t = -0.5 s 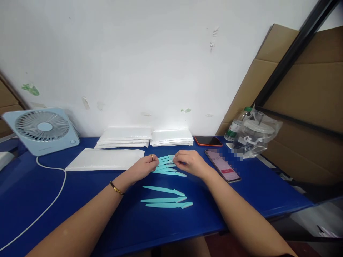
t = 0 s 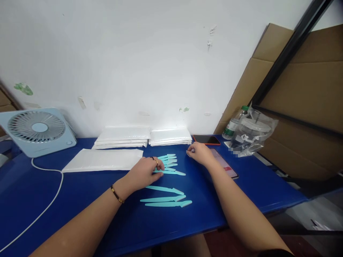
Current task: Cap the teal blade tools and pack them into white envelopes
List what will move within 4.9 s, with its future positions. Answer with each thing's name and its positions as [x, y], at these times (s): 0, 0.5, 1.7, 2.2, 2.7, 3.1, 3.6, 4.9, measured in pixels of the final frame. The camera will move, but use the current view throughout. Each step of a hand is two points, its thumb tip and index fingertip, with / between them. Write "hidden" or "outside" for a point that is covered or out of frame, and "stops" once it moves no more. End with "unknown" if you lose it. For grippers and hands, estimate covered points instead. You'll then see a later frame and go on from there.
teal blade tool: [163, 189] [166, 180] [164, 161] [165, 163] hidden hidden hidden hidden
teal blade tool: [162, 199] [162, 199] [162, 199] [162, 199] [169, 185] [167, 176] [165, 161] [164, 177]
teal blade tool: [168, 204] [168, 204] [168, 204] [168, 204] [168, 204] [168, 204] [168, 204] [164, 157]
clear blade cap: hidden [181, 160] [172, 157] [171, 162] hidden hidden hidden hidden
clear blade cap: hidden hidden hidden hidden [190, 151] [185, 150] [176, 156] hidden
left hand: [162, 175]/[163, 172] [162, 179]/[162, 181] [161, 165]/[159, 175] [163, 166]/[162, 166] [166, 184]/[163, 187] [160, 177]/[159, 180] [160, 164]/[158, 169] [159, 162]/[157, 164]
right hand: [189, 151]/[189, 152] [184, 161]/[184, 161] [178, 159]/[174, 159] [173, 162]/[169, 162] [192, 151]/[192, 151] [187, 152]/[187, 152] [182, 158]/[180, 157] [185, 144]/[185, 143]

